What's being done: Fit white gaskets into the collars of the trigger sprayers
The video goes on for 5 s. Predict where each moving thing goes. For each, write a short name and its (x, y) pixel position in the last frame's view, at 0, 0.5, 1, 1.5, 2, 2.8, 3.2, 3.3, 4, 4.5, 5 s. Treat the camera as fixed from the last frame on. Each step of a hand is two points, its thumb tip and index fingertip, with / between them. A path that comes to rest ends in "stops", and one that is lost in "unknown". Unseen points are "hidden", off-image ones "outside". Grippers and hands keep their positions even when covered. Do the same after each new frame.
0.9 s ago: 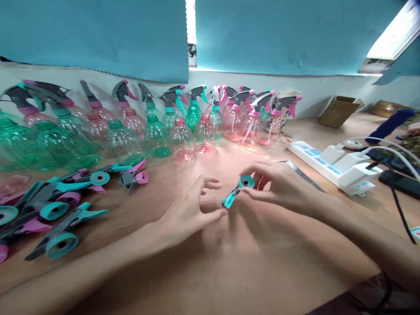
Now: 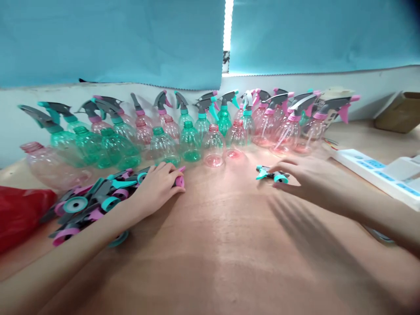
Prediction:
pink and grey trigger sprayer: (177, 179) (217, 211) (212, 211) (207, 211) (212, 213) (211, 214) (211, 214) (211, 213) stops
white ring gasket: hidden (222, 212) (215, 213) (207, 209) (212, 213) stops
left hand: (188, 188)/(186, 181) (228, 224)/(229, 204) (228, 225)/(223, 211) (215, 219)/(213, 204) (219, 222)/(219, 211) (214, 216)/(223, 204) (212, 215)/(222, 205) (212, 215)/(222, 204) (213, 215)/(212, 206) (214, 217)/(215, 207) (214, 215)/(212, 210)
right hand: (274, 184)/(270, 179) (236, 205)/(241, 212) (231, 240)/(249, 237) (218, 227)/(230, 232) (217, 217)/(226, 226) (222, 245)/(220, 227) (219, 248)/(221, 224) (217, 245)/(218, 214) (221, 246)/(217, 219) (221, 245)/(218, 235) (216, 241)/(218, 230)

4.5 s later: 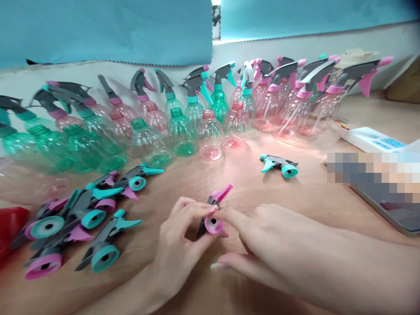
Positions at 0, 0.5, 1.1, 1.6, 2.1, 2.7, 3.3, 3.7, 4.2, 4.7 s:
pink and grey trigger sprayer: (213, 219) (213, 218) (211, 214) (212, 215) (211, 216) (207, 211) (209, 213) (210, 216) (209, 210) (211, 211)
white ring gasket: (214, 221) (214, 221) (211, 216) (213, 219) (212, 219) (206, 216) (210, 218) (210, 221) (211, 219) (210, 212)
left hand: (218, 227)/(219, 217) (218, 224)/(216, 220) (214, 221)/(213, 213) (217, 223)/(215, 221) (217, 225)/(214, 219) (212, 219)/(210, 212) (216, 223)/(212, 215) (218, 226)/(214, 218) (212, 222)/(211, 212) (225, 230)/(215, 214)
right hand: (231, 265)/(226, 250) (224, 262)/(225, 243) (217, 252)/(214, 222) (226, 224)/(223, 228) (221, 216)/(223, 229) (213, 217)/(211, 219) (214, 217)/(215, 221) (217, 224)/(222, 226) (218, 222)/(220, 227) (216, 217)/(227, 223)

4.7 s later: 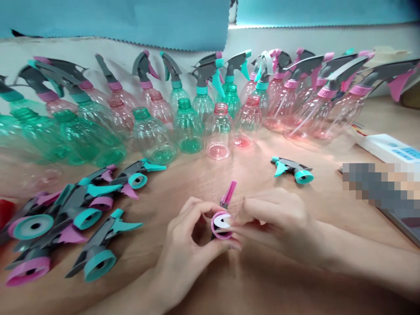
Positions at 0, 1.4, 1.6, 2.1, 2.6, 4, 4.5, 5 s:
pink and grey trigger sprayer: (222, 219) (225, 227) (225, 226) (226, 228) (221, 227) (224, 226) (256, 230) (286, 179)
white ring gasket: (222, 221) (225, 236) (223, 236) (226, 238) (224, 238) (226, 235) (267, 243) hidden
left hand: (237, 241)/(227, 222) (238, 247)/(231, 226) (238, 244)/(231, 225) (239, 249)/(233, 229) (232, 238)/(229, 241) (234, 246)/(225, 227) (244, 258)/(254, 238) (228, 244)/(239, 244)
right hand: (231, 228)/(242, 235) (237, 239)/(236, 249) (239, 242)/(241, 261) (242, 240)/(248, 263) (237, 240)/(249, 252) (232, 280)/(232, 234) (260, 268)/(260, 246) (316, 188)/(311, 189)

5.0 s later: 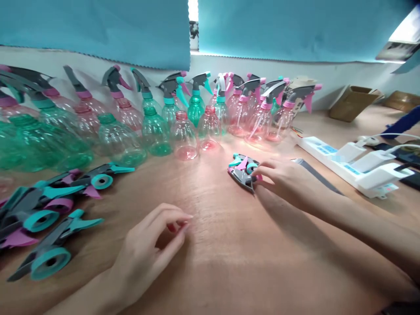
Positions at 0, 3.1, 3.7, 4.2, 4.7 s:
pink and grey trigger sprayer: (243, 176) (216, 181) stops
teal and grey trigger sprayer: (56, 246) (151, 236) (144, 230) (144, 223) (137, 224)
left hand: (179, 228)/(187, 225) (155, 238)/(156, 244) (152, 231)/(152, 232) (148, 224)/(152, 219) (149, 221)/(138, 236)

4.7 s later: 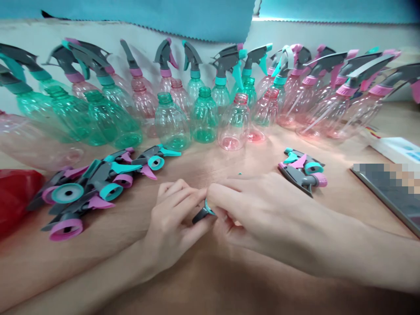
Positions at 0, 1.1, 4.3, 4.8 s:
teal and grey trigger sprayer: (207, 209) (215, 203) (223, 216) (222, 214)
white ring gasket: hidden (215, 172) (218, 218) (218, 214)
left hand: (214, 208)/(203, 220) (214, 205)/(215, 196) (214, 218)/(224, 199) (214, 218)/(225, 200)
right hand: (240, 211)/(231, 224) (244, 184)/(247, 198) (230, 214)/(241, 233) (242, 207)/(249, 226)

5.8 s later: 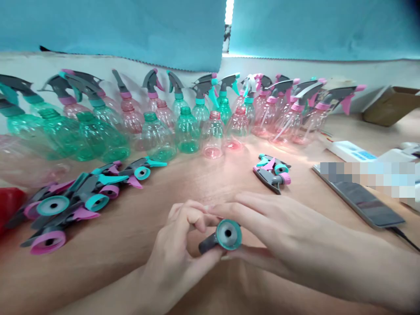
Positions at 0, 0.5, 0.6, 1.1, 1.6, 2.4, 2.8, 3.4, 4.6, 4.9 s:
teal and grey trigger sprayer: (223, 236) (290, 147) (280, 156) (265, 169) (237, 184) (237, 184) (237, 184) (237, 184) (237, 184) hidden
pink and grey trigger sprayer: (58, 230) (58, 230) (58, 230) (58, 230) (58, 230) (81, 273) (89, 264) (89, 264) (189, 297) (190, 223)
bunch of teal and pink trigger sprayers: (91, 189) (91, 189) (91, 189) (91, 189) (91, 189) (91, 189) (100, 196) (117, 205) (113, 206) (113, 206)
white ring gasket: (228, 234) (301, 146) (290, 154) hidden hidden hidden hidden hidden hidden hidden
left hand: (214, 236)/(200, 240) (247, 211)/(254, 184) (247, 206)/(256, 184) (241, 202)/(246, 190) (109, 245)/(119, 236) outside/(60, 282) (86, 201)/(88, 185) (113, 225)/(102, 189) outside/(184, 309) (187, 232)/(198, 206)
right hand: (234, 251)/(214, 232) (301, 154)/(293, 145) (293, 158)/(285, 153) (275, 177)/(271, 167) (172, 209)/(174, 206) (100, 284)/(104, 248) (97, 216)/(101, 184) (122, 234)/(117, 185) (166, 249)/(157, 222) (217, 216)/(218, 220)

